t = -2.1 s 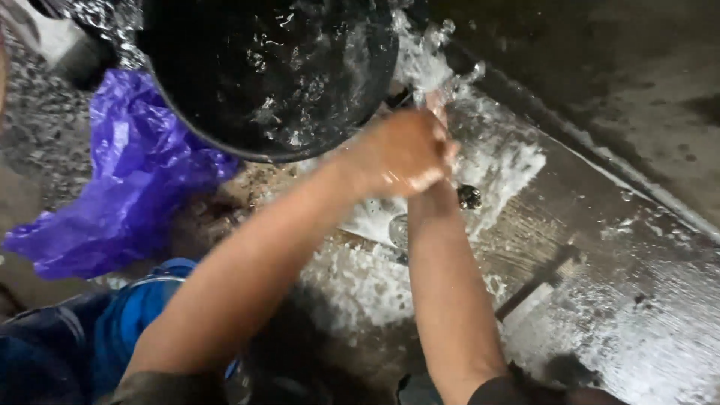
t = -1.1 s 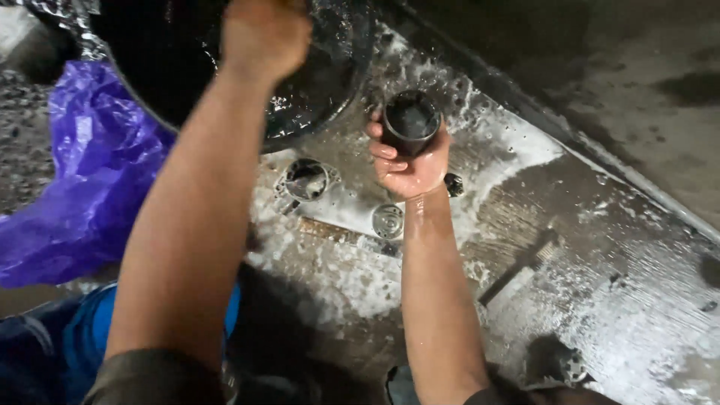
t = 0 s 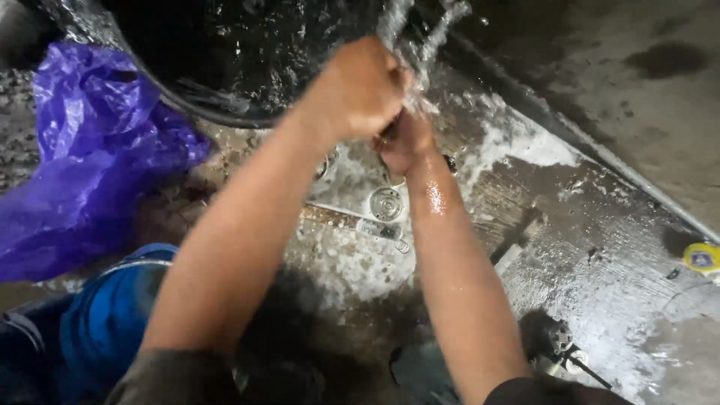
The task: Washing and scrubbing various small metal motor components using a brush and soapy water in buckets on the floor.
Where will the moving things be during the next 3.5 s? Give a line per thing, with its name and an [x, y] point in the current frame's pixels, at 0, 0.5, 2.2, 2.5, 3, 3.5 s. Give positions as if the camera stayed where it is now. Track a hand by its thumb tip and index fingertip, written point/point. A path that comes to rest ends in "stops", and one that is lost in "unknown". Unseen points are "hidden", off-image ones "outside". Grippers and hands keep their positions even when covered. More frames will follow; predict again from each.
black cylindrical motor casing: [390, 126] [461, 145] outside stops
left hand: [389, 95]/[382, 86] [300, 70]/[280, 92] unknown
right hand: [394, 88]/[366, 94] [439, 135]/[463, 98] unknown

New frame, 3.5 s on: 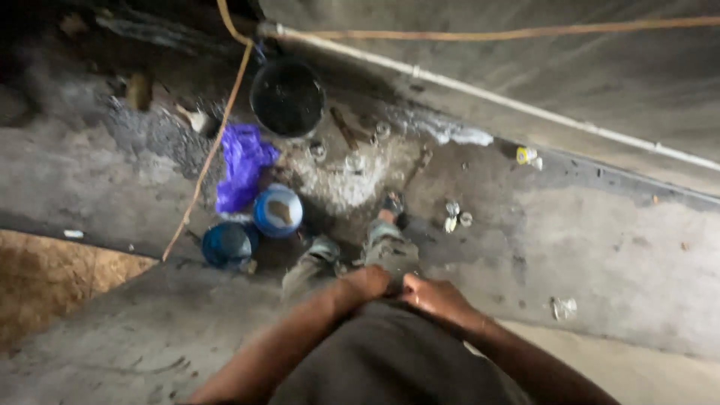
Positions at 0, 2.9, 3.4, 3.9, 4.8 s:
left hand: [386, 287]/[382, 282] [287, 319]/[289, 321] unknown

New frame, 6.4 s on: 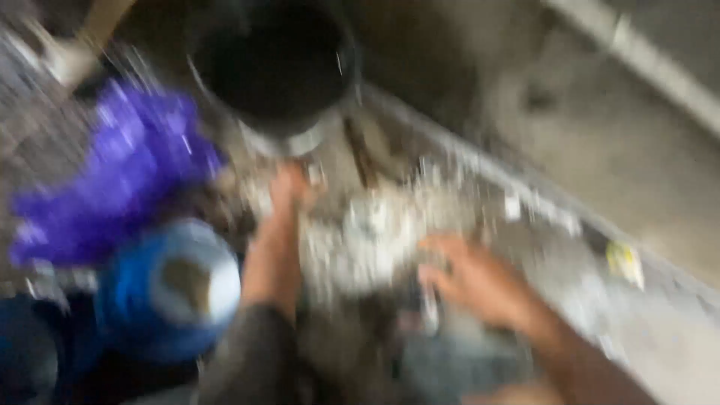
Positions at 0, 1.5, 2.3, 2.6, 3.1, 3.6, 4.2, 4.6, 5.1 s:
silver cast metal motor housing: hidden [346, 249] [333, 250] [334, 236] [337, 236] [331, 244] [360, 228] [362, 230] [342, 210]
wooden-handled wire brush: [341, 202] [341, 202] [341, 202] [341, 202] [341, 202] [341, 202] [341, 202] [353, 198] [315, 193]
yellowish-brown sponge: [187, 283] [175, 230] [295, 215] [305, 219] [310, 208] [314, 219] [115, 252] [174, 258] [174, 258]
left hand: [318, 169]/[298, 148] [204, 240]/[189, 249] [311, 236]/[294, 225] [311, 241]/[301, 223] [312, 219]/[305, 203] [323, 227]/[318, 213] [162, 262]/[144, 245] [327, 199]/[335, 184] [299, 220]/[295, 204]
right hand: [427, 274]/[426, 247] [348, 252]/[345, 216] [334, 266]/[325, 215] [326, 258]/[321, 216] [334, 256]/[324, 220] [328, 250]/[330, 210] [353, 232]/[360, 205] [349, 233]/[382, 223] [332, 247]/[356, 196]

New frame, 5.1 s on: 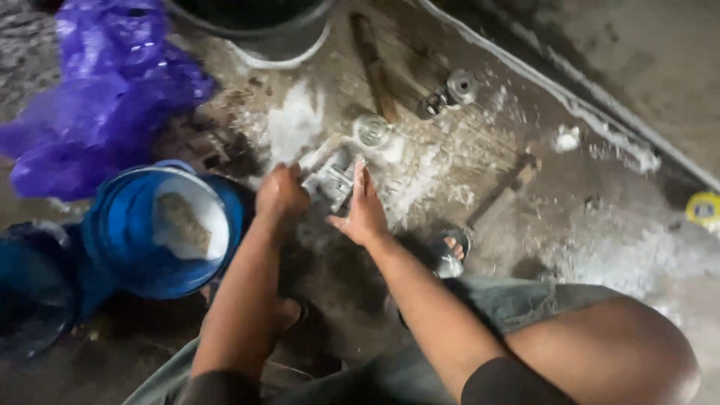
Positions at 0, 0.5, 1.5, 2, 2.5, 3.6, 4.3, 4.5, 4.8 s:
wooden-handled wire brush: [315, 159] [318, 158] [335, 143] [332, 138] [311, 197] [315, 145] [319, 202] [298, 154] [314, 186]
left hand: [300, 188]/[298, 170] [320, 181]/[314, 170] [333, 163]/[327, 151] [326, 161]/[323, 150] [312, 213]/[307, 199] [322, 165]/[314, 157] [327, 210]/[315, 199] [313, 169]/[301, 159] [325, 205]/[311, 194]
right hand: [334, 219]/[360, 162] [350, 200]/[352, 155] [354, 196]/[349, 161] [356, 200]/[348, 162] [347, 211]/[349, 156] [348, 178]/[339, 150] [344, 184]/[333, 159] [341, 174]/[330, 160] [347, 195]/[329, 159]

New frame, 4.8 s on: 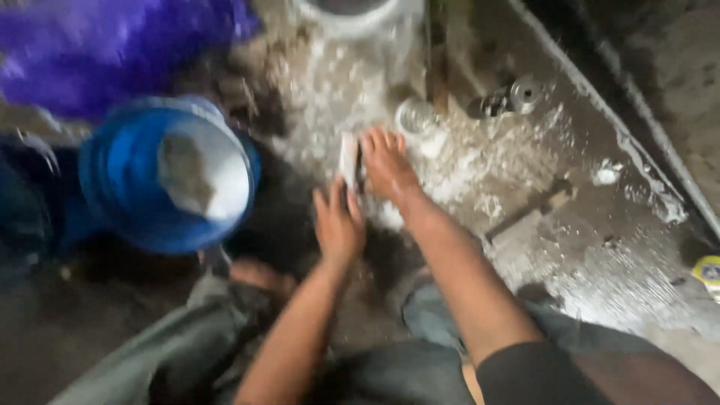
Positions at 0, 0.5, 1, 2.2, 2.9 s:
silver cast metal motor housing: [362, 169] [363, 171] [358, 166] [348, 172] [377, 172]
wooden-handled wire brush: [347, 166] [346, 151] [338, 148] [312, 160] [347, 156]
left hand: [352, 189]/[340, 174] [354, 175]/[342, 161] [342, 171]/[331, 157] [322, 180]/[310, 169] [351, 172]/[343, 161]
right hand: [373, 182]/[364, 139] [373, 170]/[365, 148] [373, 176]/[361, 140] [352, 200]/[364, 141] [383, 148]/[399, 155]

